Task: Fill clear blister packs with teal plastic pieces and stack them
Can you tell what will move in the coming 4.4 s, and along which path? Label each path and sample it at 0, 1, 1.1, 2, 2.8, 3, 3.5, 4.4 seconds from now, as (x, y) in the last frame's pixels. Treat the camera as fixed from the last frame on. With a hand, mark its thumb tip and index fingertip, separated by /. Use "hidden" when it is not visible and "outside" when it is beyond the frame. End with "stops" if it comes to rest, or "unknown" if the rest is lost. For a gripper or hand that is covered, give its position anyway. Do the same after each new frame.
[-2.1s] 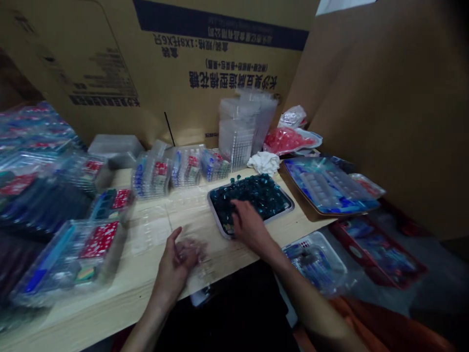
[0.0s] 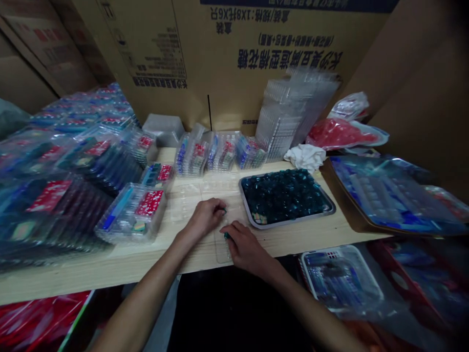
teal plastic piece: (226, 236) (233, 215) (234, 215) (229, 221) (224, 226) (218, 225) (205, 223) hidden
left hand: (222, 210)/(226, 208) (225, 211)/(228, 203) (235, 218)/(235, 212) (233, 224)/(231, 218) (223, 229)/(232, 221) (218, 234)/(225, 225) (208, 225)/(207, 220) (222, 220)/(229, 218)
right hand: (230, 241)/(220, 235) (235, 223)/(233, 207) (234, 226)/(229, 209) (233, 222)/(234, 226) (229, 228)/(227, 231) (225, 231)/(221, 234) (262, 210)/(256, 197) (265, 199)/(258, 193)

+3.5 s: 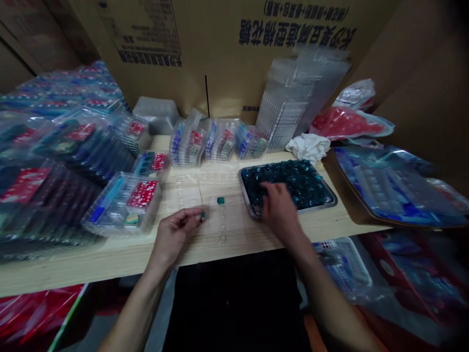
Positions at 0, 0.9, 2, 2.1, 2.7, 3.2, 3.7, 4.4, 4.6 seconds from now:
teal plastic piece: (202, 215) hidden (231, 204) (229, 203) (229, 209) (228, 211) (223, 207) (222, 198) (222, 198)
left hand: (206, 217)/(205, 212) (221, 212)/(228, 210) (233, 201)/(231, 196) (231, 203)/(231, 196) (232, 209)/(231, 201) (226, 212)/(230, 207) (223, 214)/(227, 213) (222, 208)/(229, 206) (252, 195)/(260, 192)
right hand: (263, 203)/(257, 189) (267, 191)/(259, 184) (233, 205)/(226, 200) (234, 204)/(225, 201) (236, 208)/(234, 209) (235, 209)/(233, 211) (235, 232)/(228, 231) (281, 196)/(278, 189) (282, 188)/(277, 189)

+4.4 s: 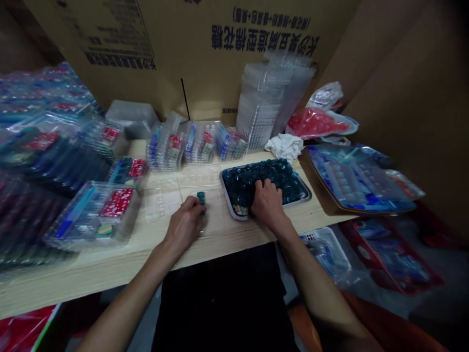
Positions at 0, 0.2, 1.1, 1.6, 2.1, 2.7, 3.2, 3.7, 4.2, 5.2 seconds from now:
teal plastic piece: hidden hidden (219, 197) (215, 200) (213, 200) (210, 200) (211, 204) (207, 202) (211, 205) (213, 207)
left hand: (202, 211)/(209, 209) (230, 197)/(239, 193) (222, 197)/(221, 192) (215, 202)/(217, 195) (214, 208)/(215, 201) (211, 202)/(210, 199) (211, 201)/(212, 205) (210, 202)/(207, 205) (208, 209)/(209, 211) (209, 213)/(209, 215)
right hand: (260, 195)/(257, 189) (260, 188)/(256, 188) (227, 200)/(226, 203) (217, 204)/(217, 199) (218, 207)/(214, 206) (216, 205)/(215, 209) (215, 204)/(217, 208) (215, 207)/(211, 211) (213, 206)/(213, 204) (217, 208)/(214, 209)

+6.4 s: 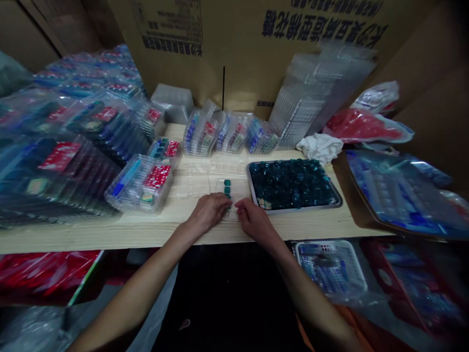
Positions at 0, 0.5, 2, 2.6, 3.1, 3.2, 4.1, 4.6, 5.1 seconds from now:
teal plastic piece: hidden hidden hidden hidden (239, 190) (237, 189) (215, 197) (231, 200) (226, 201)
left hand: (226, 206)/(232, 208) (225, 200)/(230, 199) (218, 202)/(225, 195) (216, 213)/(230, 202) (242, 189)/(238, 185) (239, 188)/(235, 186) (219, 197)/(219, 190) (236, 202)/(232, 196) (229, 203)/(231, 198)
right hand: (243, 212)/(235, 208) (241, 215)/(232, 213) (276, 201)/(269, 189) (291, 185)/(290, 180) (245, 198)/(239, 184) (244, 197)/(240, 182) (299, 169)/(299, 171) (236, 205)/(231, 203) (230, 203)/(233, 209)

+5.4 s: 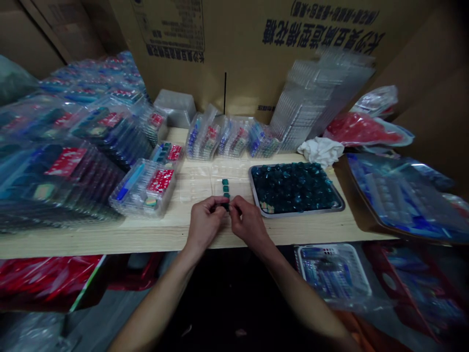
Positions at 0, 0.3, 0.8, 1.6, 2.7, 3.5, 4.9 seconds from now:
clear blister tray: (226, 199) (226, 199) (226, 199) (226, 199) (226, 199) (221, 228) (135, 159)
teal plastic piece: (225, 182) (225, 182) (225, 182) (225, 182) (225, 182) (222, 216) (126, 138)
teal plastic piece: (226, 189) (226, 189) (226, 189) (226, 189) (226, 189) (219, 222) (129, 148)
teal plastic piece: (226, 196) (226, 196) (226, 196) (226, 196) (226, 196) (216, 226) (131, 157)
teal plastic piece: (226, 205) (226, 205) (226, 205) (226, 205) (226, 205) hidden (135, 167)
teal plastic piece: (226, 206) (227, 205) (223, 205) (227, 211) hidden hidden (141, 177)
blister pack with red card and blue tool: (144, 188) (144, 188) (144, 188) (144, 188) (144, 188) (144, 188) (139, 156)
left hand: (225, 207)/(229, 200) (230, 207)/(230, 198) (223, 205)/(221, 198) (225, 210)/(224, 207) (226, 236)/(233, 219) (205, 248)/(213, 247) (113, 177)/(100, 162)
right hand: (232, 209)/(230, 213) (235, 205)/(233, 209) (239, 204)/(234, 201) (235, 212)/(231, 207) (237, 216)/(233, 215) (246, 237)/(224, 222) (152, 158)/(162, 136)

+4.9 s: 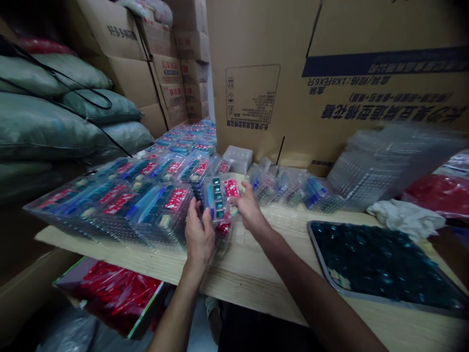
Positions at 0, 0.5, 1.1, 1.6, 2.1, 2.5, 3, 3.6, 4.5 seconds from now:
clear blister tray: (218, 198) (226, 193) stops
teal plastic piece: (216, 182) (229, 180) (225, 185) (225, 185) hidden hidden hidden hidden hidden
teal plastic piece: (217, 190) (227, 187) (223, 189) (223, 189) hidden hidden hidden hidden hidden
teal plastic piece: (220, 214) (221, 207) (220, 203) (220, 203) hidden hidden hidden hidden hidden
clear blister tray: hidden hidden hidden (256, 235) (271, 248) (287, 257) (289, 260) stops
teal plastic piece: hidden hidden hidden hidden hidden (365, 242) (292, 242) (286, 237) (294, 239)
teal plastic piece: hidden hidden hidden hidden hidden hidden hidden (295, 267) (301, 254)
left hand: (209, 213)/(202, 200) (219, 249)/(219, 240) (219, 247)/(218, 238) (272, 258)/(271, 245) (276, 262)/(274, 238) (285, 252)/(272, 230) (295, 244)/(286, 241) (284, 237)/(291, 235) (308, 255)/(301, 249)
right hand: (231, 200)/(239, 182) (233, 185)/(238, 179) (239, 195)/(238, 191) (358, 249)/(357, 237) (378, 237)/(368, 233) (366, 238)/(358, 236) (316, 255)/(307, 254) (298, 275)/(289, 265) (301, 266)/(298, 249)

